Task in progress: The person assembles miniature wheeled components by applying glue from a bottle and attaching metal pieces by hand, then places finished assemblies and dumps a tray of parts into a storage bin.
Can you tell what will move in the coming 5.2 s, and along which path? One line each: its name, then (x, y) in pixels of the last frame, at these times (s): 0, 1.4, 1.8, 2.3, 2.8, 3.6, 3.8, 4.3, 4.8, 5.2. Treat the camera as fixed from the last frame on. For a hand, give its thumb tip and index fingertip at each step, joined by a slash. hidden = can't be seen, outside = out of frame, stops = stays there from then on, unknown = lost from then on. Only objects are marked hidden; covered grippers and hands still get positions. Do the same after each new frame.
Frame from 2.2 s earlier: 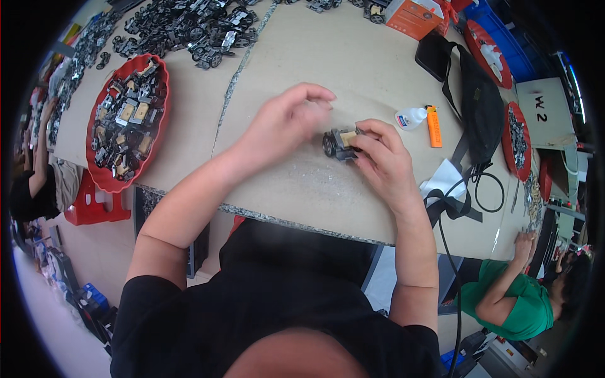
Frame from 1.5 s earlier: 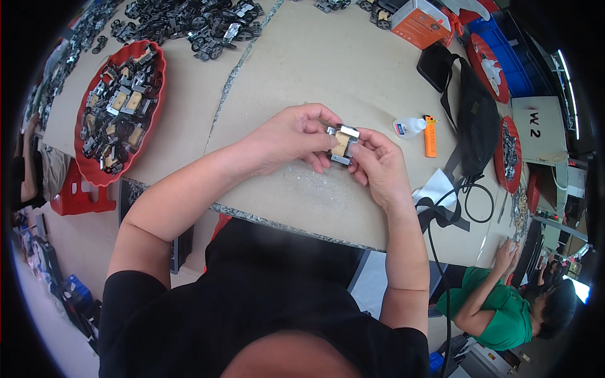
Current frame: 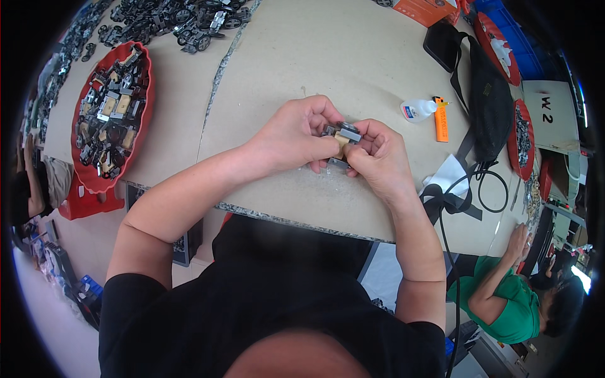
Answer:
black and gold metal assembly: (341, 145) (347, 150) (331, 158) (328, 162) (335, 159) hidden hidden hidden hidden hidden
red scalloped plastic tray: (112, 115) (112, 115) (112, 115) (112, 115) (112, 115) (112, 115) (112, 115) (113, 118) (103, 91) (98, 91)
batch of black and gold metal assemblies: (112, 114) (112, 114) (112, 114) (112, 114) (112, 114) (112, 114) (112, 114) (115, 121) (102, 90) (95, 93)
black and gold metal assembly: hidden hidden hidden hidden hidden hidden hidden (423, 325) (402, 301) (404, 309)
left hand: (332, 146)/(341, 131) (331, 136)/(344, 124) (311, 167)/(327, 145) (313, 167)/(317, 153) (318, 166)/(325, 150) (113, 97)/(105, 83) (84, 113)/(74, 104) (121, 160)/(118, 144) (75, 142)/(96, 135) (87, 140)/(98, 126)
right hand: (344, 148)/(345, 137) (346, 172)/(354, 146) (336, 176)/(343, 157) (334, 175)/(341, 159) (337, 170)/(345, 157) (341, 141)/(345, 117) (321, 139)/(324, 114) (343, 301)/(340, 294) (390, 299)/(400, 295) (383, 298)/(385, 299)

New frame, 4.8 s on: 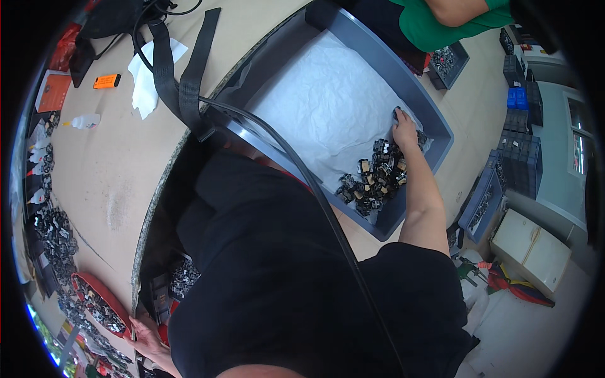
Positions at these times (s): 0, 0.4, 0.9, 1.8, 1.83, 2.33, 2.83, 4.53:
red scalloped plastic tray: (102, 305) (102, 309) (106, 308) outside outside (360, 107) (325, 98) (371, 82)
batch of black and gold metal assemblies: (99, 306) (101, 311) (105, 311) outside outside (357, 106) (296, 89) (261, 89)
left hand: (124, 336)/(129, 320) (128, 328)/(125, 317) (139, 330)/(133, 319) (140, 90)/(169, 55) (172, 67)/(200, 44) (140, 92)/(155, 79) (133, 186)/(139, 180) (131, 203)/(136, 197)
right hand: (397, 126)/(399, 112) (388, 134)/(391, 132) (374, 135)/(375, 128) (459, 44)/(405, 6) (460, 55)/(418, 18) (403, 141)/(398, 117) (364, 96)/(357, 83) (415, 76)/(418, 54)

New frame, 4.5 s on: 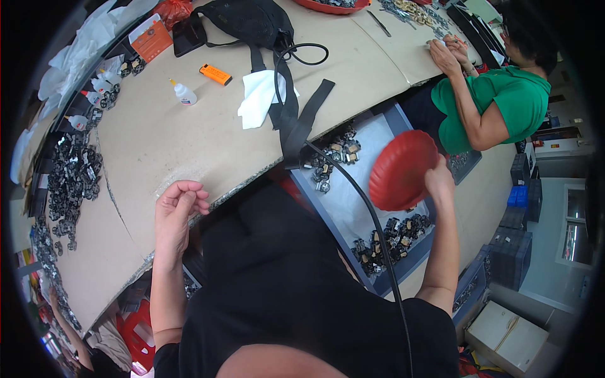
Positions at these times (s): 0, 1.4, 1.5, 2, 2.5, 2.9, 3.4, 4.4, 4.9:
red scalloped plastic tray: (404, 171) (282, 244) (254, 256) (103, 260) (89, 254) (85, 260) stops
black waist bag strap: (304, 121) (304, 121) (304, 121) (304, 121) (304, 92) stops
left hand: (193, 190)/(201, 188) (220, 246)/(233, 212) (183, 266)/(191, 223) (111, 308)/(109, 297) (105, 288)/(106, 279) (106, 244)/(105, 237) (136, 141)/(133, 137) (144, 139)/(143, 133) (144, 141)/(146, 135)
right hand: (437, 173)/(443, 155) (321, 184)/(303, 192) (287, 155)/(269, 165) (249, 164)/(239, 153) (278, 117)/(279, 97) (269, 110)/(270, 90) (272, 108)/(273, 101) (268, 112)/(266, 111) (272, 108)/(267, 113)

